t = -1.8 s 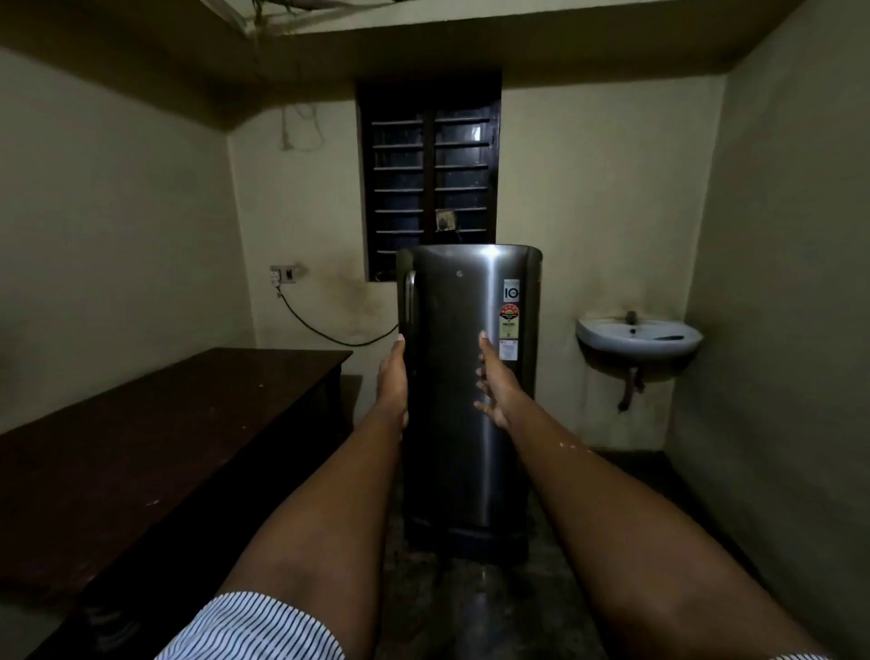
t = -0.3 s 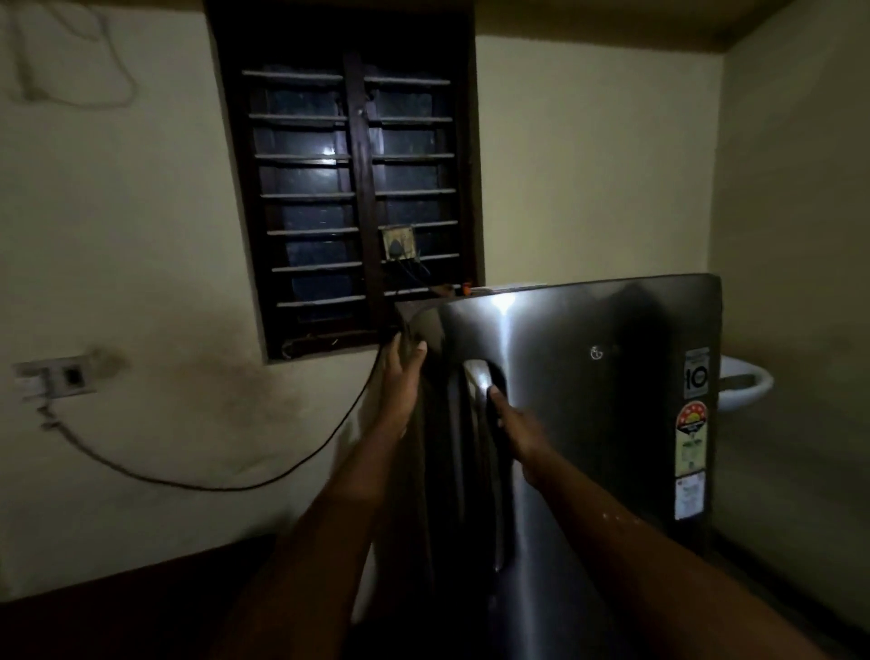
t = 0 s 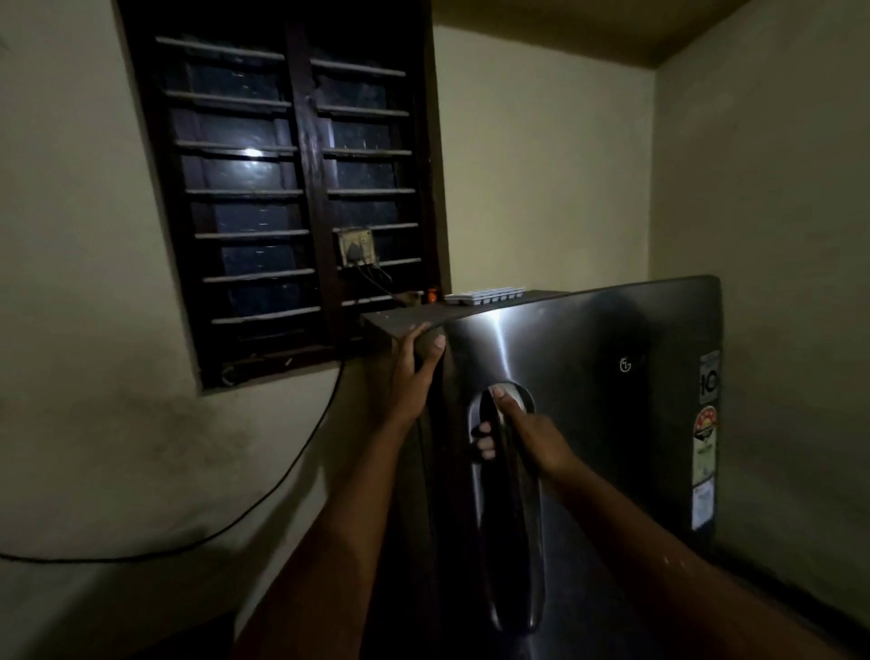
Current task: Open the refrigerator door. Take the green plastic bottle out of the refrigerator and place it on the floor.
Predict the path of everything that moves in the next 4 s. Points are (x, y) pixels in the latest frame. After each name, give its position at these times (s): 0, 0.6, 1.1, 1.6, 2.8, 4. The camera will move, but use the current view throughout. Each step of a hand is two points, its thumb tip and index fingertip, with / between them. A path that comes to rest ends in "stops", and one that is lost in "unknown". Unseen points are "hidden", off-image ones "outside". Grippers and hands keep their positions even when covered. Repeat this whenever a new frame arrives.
steel refrigerator door: (585, 476) (579, 502) (624, 566) outside (866, 544) (866, 544)
left hand: (445, 338)/(432, 325) (427, 332)/(432, 335) (580, 511)/(536, 479) outside outside outside
right hand: (489, 391)/(480, 428) (523, 398)/(523, 448) (671, 510)/(678, 521) outside outside outside

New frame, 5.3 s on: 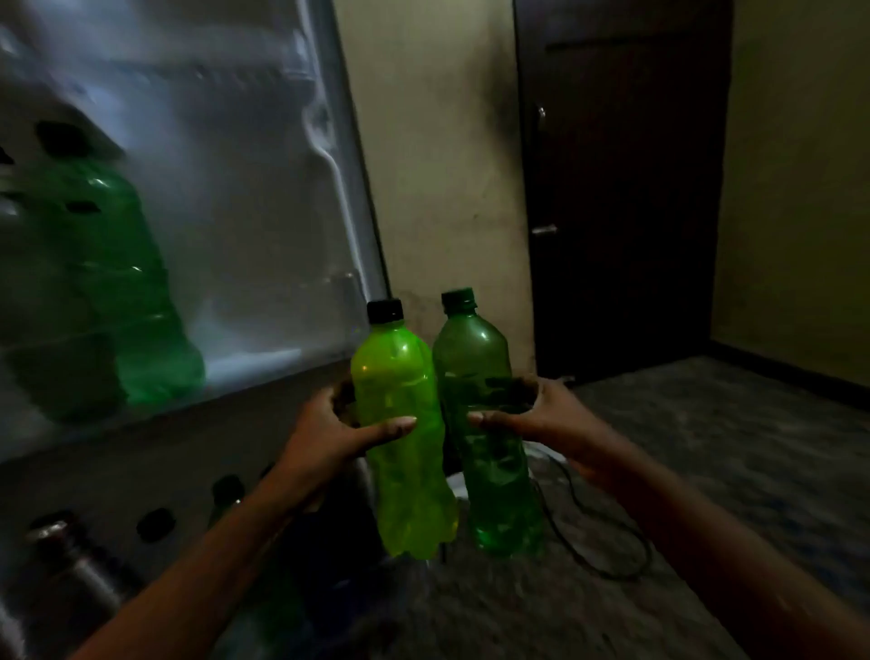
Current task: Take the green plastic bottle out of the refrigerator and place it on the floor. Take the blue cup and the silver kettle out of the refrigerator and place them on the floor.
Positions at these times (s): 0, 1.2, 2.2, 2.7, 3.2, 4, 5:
lime green bottle with black cap: (402, 435) (534, 649) (531, 642) stops
dark green plastic bottle: (485, 425) (580, 635) hidden hidden hidden (581, 640) (581, 640)
tall blue cup with lid: hidden hidden (308, 522) (309, 524) (278, 489) outside outside
silver steel bottle: (306, 388) (306, 388) (306, 388) (305, 498) (296, 470) outside outside
left hand: (416, 442)/(398, 395) (537, 657)/(512, 610) (320, 464)/(276, 436) (329, 503)/(284, 450) (314, 488)/(266, 400) outside/(614, 601) (671, 624)/(636, 559)
right hand: (472, 430)/(477, 398) outside/(594, 654) (327, 459)/(370, 425) (341, 488)/(366, 441) (330, 456)/(353, 398) (655, 640)/(676, 580) outside/(765, 648)

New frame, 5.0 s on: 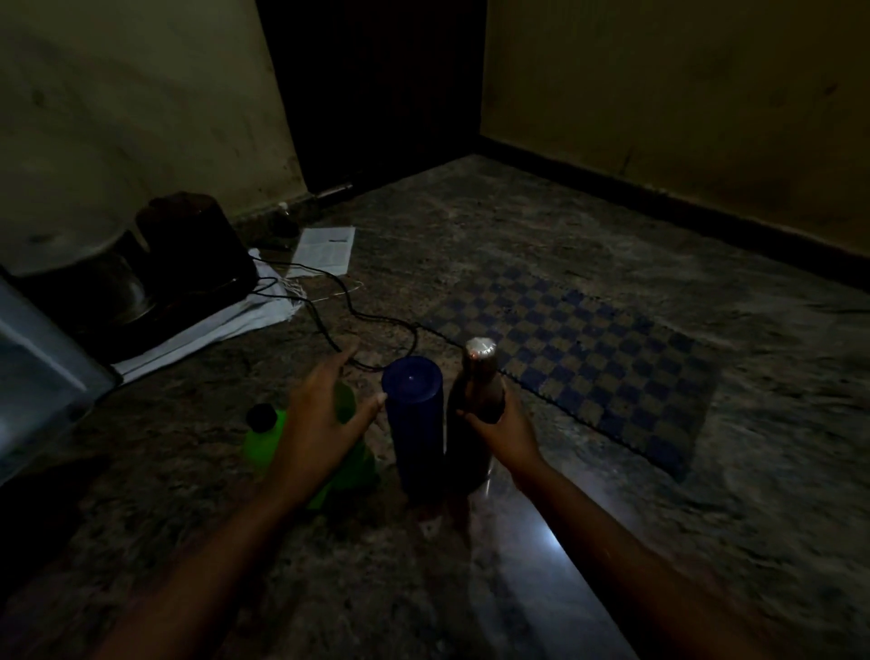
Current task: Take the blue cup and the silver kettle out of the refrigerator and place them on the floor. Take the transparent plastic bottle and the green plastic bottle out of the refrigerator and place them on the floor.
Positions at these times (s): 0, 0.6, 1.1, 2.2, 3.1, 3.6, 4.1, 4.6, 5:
steel refrigerator door: (41, 374) (41, 374) (41, 374) (41, 374) hidden hidden hidden outside outside
left hand: (391, 394)/(360, 343) (322, 421)/(312, 403) outside unknown
right hand: (458, 416)/(481, 383) (391, 431)/(389, 421) outside unknown

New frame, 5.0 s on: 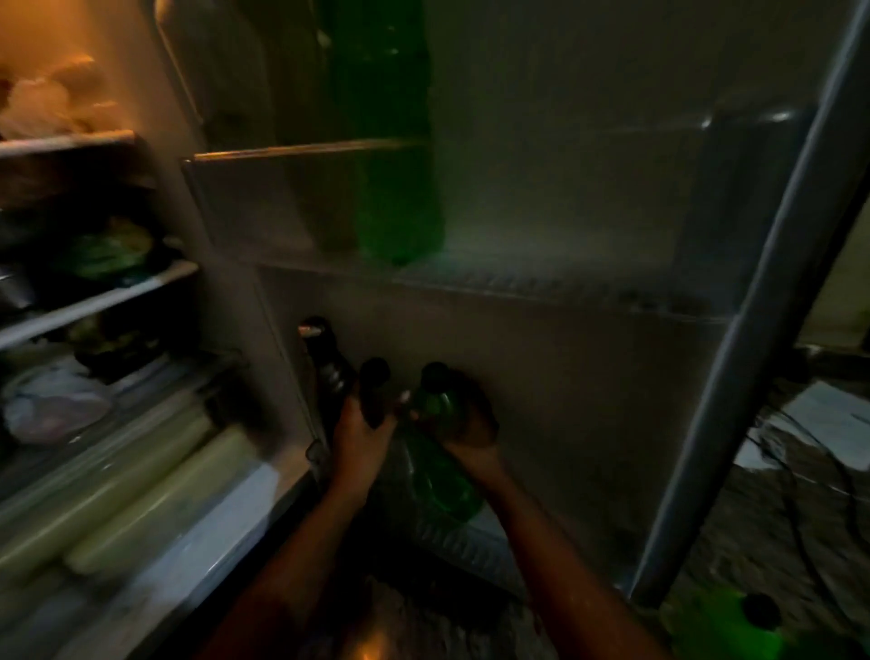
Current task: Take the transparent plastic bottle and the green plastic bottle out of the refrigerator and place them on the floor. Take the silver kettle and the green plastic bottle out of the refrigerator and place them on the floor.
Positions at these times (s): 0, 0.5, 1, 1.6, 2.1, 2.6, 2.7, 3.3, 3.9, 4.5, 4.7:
small clear bottle with dark cap: (385, 429) (396, 447) (395, 441) outside outside outside stops
small green bottle with green cap: (442, 442) (456, 441) (486, 435) outside outside outside outside stops
silver steel bottle: (330, 381) (330, 381) (330, 381) (330, 381) (330, 381) (330, 381) (330, 381) (330, 381) (338, 390) (301, 380) (233, 313)
left hand: (403, 400)/(373, 372) (406, 438)/(380, 390) (423, 457)/(399, 363) outside outside outside outside (429, 552)/(426, 513) (374, 388)/(321, 367) (359, 403)/(287, 345) (286, 316)/(216, 245)
right hand: (409, 412)/(439, 382) (428, 439)/(456, 376) (452, 465)/(492, 354) outside outside outside outside (530, 572)/(521, 542) (377, 400)/(379, 387) (354, 363)/(348, 323) (338, 126)/(328, 92)

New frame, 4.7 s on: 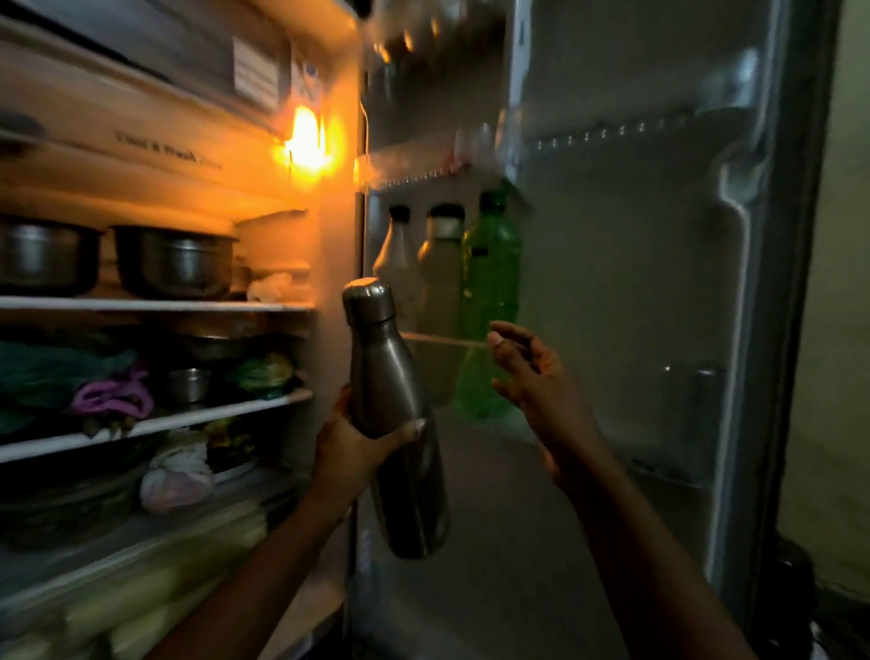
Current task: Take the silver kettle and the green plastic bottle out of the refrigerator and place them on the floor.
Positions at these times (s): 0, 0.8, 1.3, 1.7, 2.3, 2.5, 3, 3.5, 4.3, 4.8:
silver steel bottle: (396, 422) (414, 350) (420, 331) (442, 308) (696, 625) outside hidden hidden hidden hidden
tall green bottle with black mark: (489, 302) (491, 297) (519, 219) (543, 198) (856, 592) outside hidden hidden hidden hidden
left hand: (431, 428)/(382, 382) (443, 351)/(427, 317) (457, 333)/(443, 301) (474, 324)/(468, 291) outside/(689, 551) outside unknown
right hand: (487, 341)/(483, 325) (459, 298)/(503, 277) (485, 225)/(525, 197) (522, 175)/(534, 185) (811, 589)/(812, 534) outside unknown

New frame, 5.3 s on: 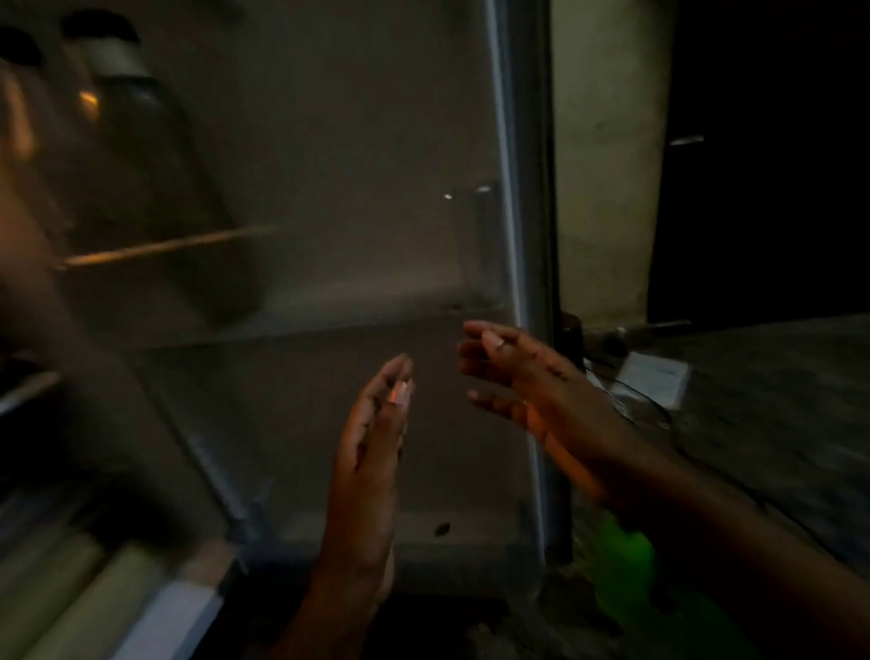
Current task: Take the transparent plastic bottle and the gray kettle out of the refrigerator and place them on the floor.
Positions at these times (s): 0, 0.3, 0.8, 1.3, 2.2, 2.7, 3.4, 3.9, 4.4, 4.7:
tall clear bottle with black cap: (54, 170) (54, 170) (54, 170) (79, 195) outside (243, 222) (537, 363) (733, 347) (701, 415) (684, 437)
gray bottle with white neck and black lid: (160, 174) (160, 174) (160, 174) (197, 206) (124, 65) (143, 30) (653, 357) (833, 355) (767, 418) (742, 460)
left hand: (399, 398)/(405, 350) (171, 230)/(175, 189) (72, 124)/(4, 103) (117, 164)/(97, 182) (30, 84)/outside unknown
right hand: (479, 333)/(456, 319) (289, 179)/(271, 160) (104, 84)/(165, 78) (122, 172)/(187, 162) (24, 38)/outside outside (647, 300)/(647, 283) (823, 314)/(828, 298) (743, 413)/(791, 379) (725, 449)/(766, 406)

